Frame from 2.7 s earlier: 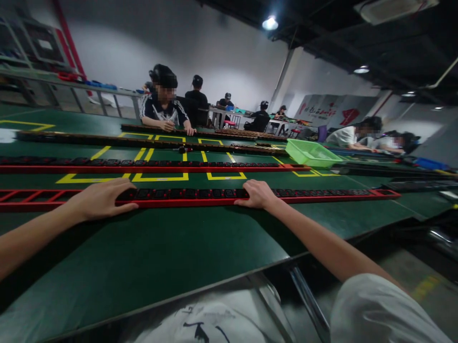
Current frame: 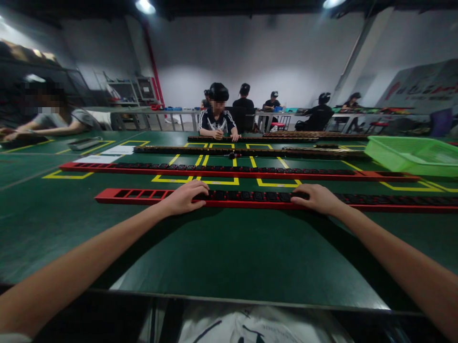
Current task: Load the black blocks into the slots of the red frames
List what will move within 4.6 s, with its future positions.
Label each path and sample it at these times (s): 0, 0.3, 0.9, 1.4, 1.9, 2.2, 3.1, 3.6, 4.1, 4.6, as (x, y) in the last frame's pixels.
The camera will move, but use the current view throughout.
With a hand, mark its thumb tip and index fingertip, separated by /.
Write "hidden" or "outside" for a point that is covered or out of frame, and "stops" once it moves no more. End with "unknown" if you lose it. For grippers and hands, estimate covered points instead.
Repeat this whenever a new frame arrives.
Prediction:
left hand: (205, 201)/(209, 197) (206, 201)/(207, 198) (207, 201)/(214, 197) (206, 201)/(212, 191) (206, 201)/(206, 186) (205, 201)/(202, 196) (200, 197)/(207, 189) (199, 203)/(200, 197) (199, 201)/(198, 193) (200, 188)/(200, 191)

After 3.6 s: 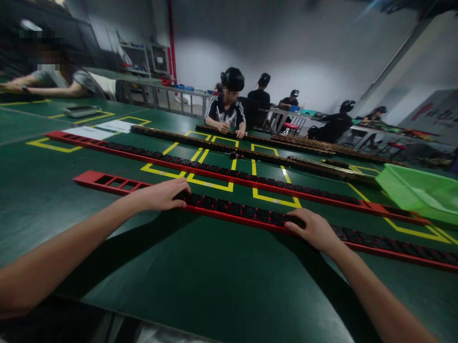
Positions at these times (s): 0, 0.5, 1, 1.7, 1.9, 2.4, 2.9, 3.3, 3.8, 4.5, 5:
long red slotted frame with black blocks: (258, 217) (269, 213) stops
left hand: (186, 202)/(189, 195) (186, 200)/(187, 190) (190, 186)/(190, 189) stops
right hand: (287, 219)/(286, 215) (285, 215)/(286, 212) (285, 215)/(285, 211) (285, 215)/(285, 210) (286, 215)/(285, 211) (285, 214)/(286, 209) (291, 223)/(291, 209) (299, 226)/(295, 208) stops

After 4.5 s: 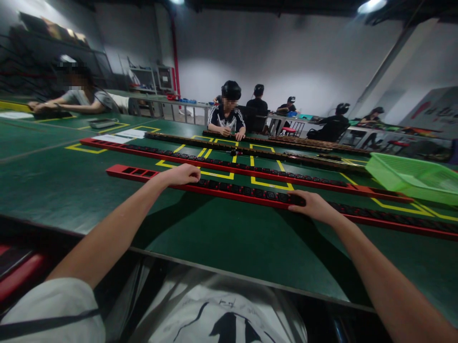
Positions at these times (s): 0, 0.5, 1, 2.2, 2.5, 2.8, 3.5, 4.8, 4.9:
left hand: (197, 180)/(197, 182) (207, 181)/(207, 182) (203, 180)/(206, 182) (215, 189)/(218, 183) (216, 189)/(219, 183) (217, 188)/(222, 182) (215, 188)/(220, 183) (221, 189)/(223, 187) (221, 189)/(223, 187)
right hand: (289, 206)/(286, 194) (289, 206)/(286, 194) (289, 206)/(286, 194) (289, 207)/(286, 194) (297, 209)/(293, 196) (299, 209)/(298, 197) (287, 208)/(286, 194) stops

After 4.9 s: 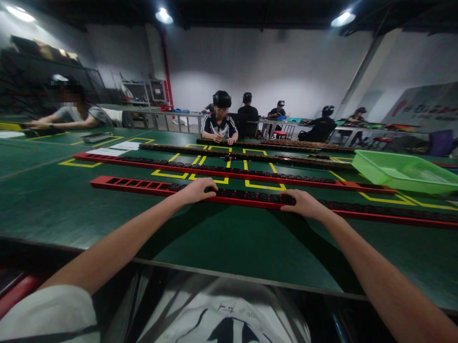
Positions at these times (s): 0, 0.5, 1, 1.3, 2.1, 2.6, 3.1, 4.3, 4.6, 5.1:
long red slotted frame with black blocks: (253, 200) (254, 200) (243, 200) (244, 200) (243, 199) (243, 199) (242, 199) stops
right hand: (282, 206)/(278, 196) (299, 211)/(298, 199) (279, 209)/(279, 197) (278, 207)/(278, 196) (280, 207)/(277, 196) (280, 207)/(278, 196) (280, 208)/(277, 196) (281, 208)/(278, 196) (285, 210)/(282, 197) (277, 208)/(276, 193)

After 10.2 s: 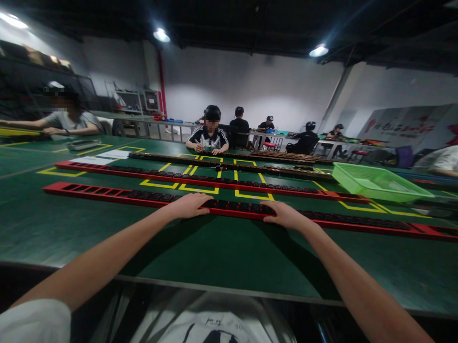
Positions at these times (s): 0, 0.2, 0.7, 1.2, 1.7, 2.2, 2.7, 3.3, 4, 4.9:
left hand: (210, 211)/(214, 199) (210, 212)/(214, 198) (211, 212)/(217, 198) (212, 209)/(218, 204) (211, 210)/(218, 206) (214, 217)/(225, 206) (216, 223)/(230, 212) (218, 225)/(230, 215) (217, 219)/(226, 206) (215, 219)/(225, 206)

